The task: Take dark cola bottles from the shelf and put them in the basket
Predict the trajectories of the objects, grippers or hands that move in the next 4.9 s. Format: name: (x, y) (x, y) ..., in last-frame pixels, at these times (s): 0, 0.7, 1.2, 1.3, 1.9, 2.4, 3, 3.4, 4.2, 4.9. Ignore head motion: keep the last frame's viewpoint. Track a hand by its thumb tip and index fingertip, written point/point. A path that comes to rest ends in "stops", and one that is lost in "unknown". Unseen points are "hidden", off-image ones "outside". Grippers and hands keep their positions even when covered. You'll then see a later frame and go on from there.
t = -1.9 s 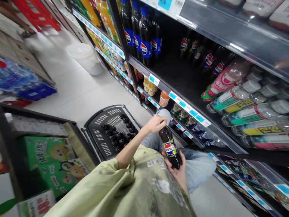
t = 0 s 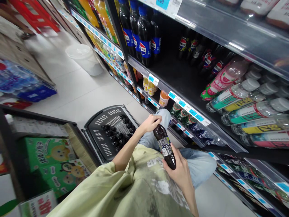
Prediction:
dark Pepsi bottle with lime-green label: (165, 146) (166, 147) (165, 144) (164, 143) (157, 135) (130, 119) (117, 126) (114, 127) (119, 137) (118, 137)
left hand: (162, 120)/(157, 124) (162, 120)/(156, 124) (161, 117)/(155, 123) (161, 118)/(156, 123) (154, 122)/(150, 123) (129, 115)/(126, 116) (115, 122)/(113, 123) (111, 122)/(109, 123) (118, 132)/(115, 133) (118, 133)/(114, 134)
right hand: (165, 159)/(171, 142) (165, 159)/(170, 142) (168, 159)/(168, 142) (170, 158)/(168, 142) (171, 146)/(164, 146) (166, 148)/(160, 150) (165, 147)/(160, 150) (164, 147)/(158, 149) (156, 141)/(157, 145) (155, 140)/(157, 146)

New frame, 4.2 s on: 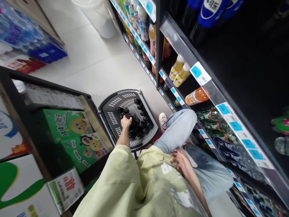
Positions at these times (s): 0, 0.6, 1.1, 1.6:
left hand: (131, 117)/(128, 118) (131, 117)/(126, 117) (129, 115)/(124, 117) (129, 113)/(123, 112)
right hand: (177, 151)/(175, 150) (176, 148)/(174, 151) (175, 145)/(173, 149) (174, 145)/(171, 148)

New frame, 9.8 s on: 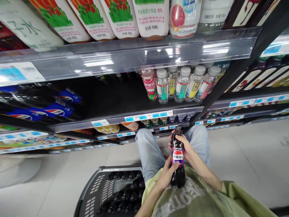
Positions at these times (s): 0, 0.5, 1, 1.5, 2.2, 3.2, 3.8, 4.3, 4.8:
dark Pepsi bottle with pink and blue label: (178, 158) (178, 158) (178, 158) (178, 158) (178, 157) (188, 156) (187, 157) (180, 161) (172, 162)
left hand: (178, 161)/(178, 154) (178, 160)/(179, 154) (179, 160)/(179, 154) (179, 160)/(179, 151) (180, 159)/(181, 153) (182, 162)/(185, 157) (174, 149)/(175, 151) (167, 145)/(166, 147) (167, 153)/(164, 157)
right hand: (175, 136)/(173, 133) (175, 136)/(173, 133) (175, 136)/(174, 133) (176, 136)/(170, 137) (176, 136)/(171, 137) (189, 140)/(177, 137) (186, 148)/(176, 144) (173, 160)/(170, 151) unknown

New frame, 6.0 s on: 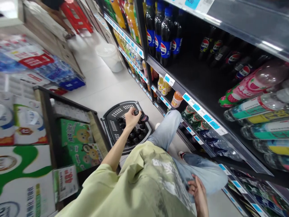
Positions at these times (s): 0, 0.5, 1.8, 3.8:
dark Pepsi bottle with pink and blue label: (141, 116) (127, 121) (133, 129) (139, 131)
left hand: (140, 111)/(136, 113) (125, 116)/(123, 117) (134, 125)/(132, 124) (138, 127)/(135, 127)
right hand: (196, 178)/(192, 176) (195, 178)/(193, 176) (192, 175)/(192, 175) (190, 172)/(192, 173)

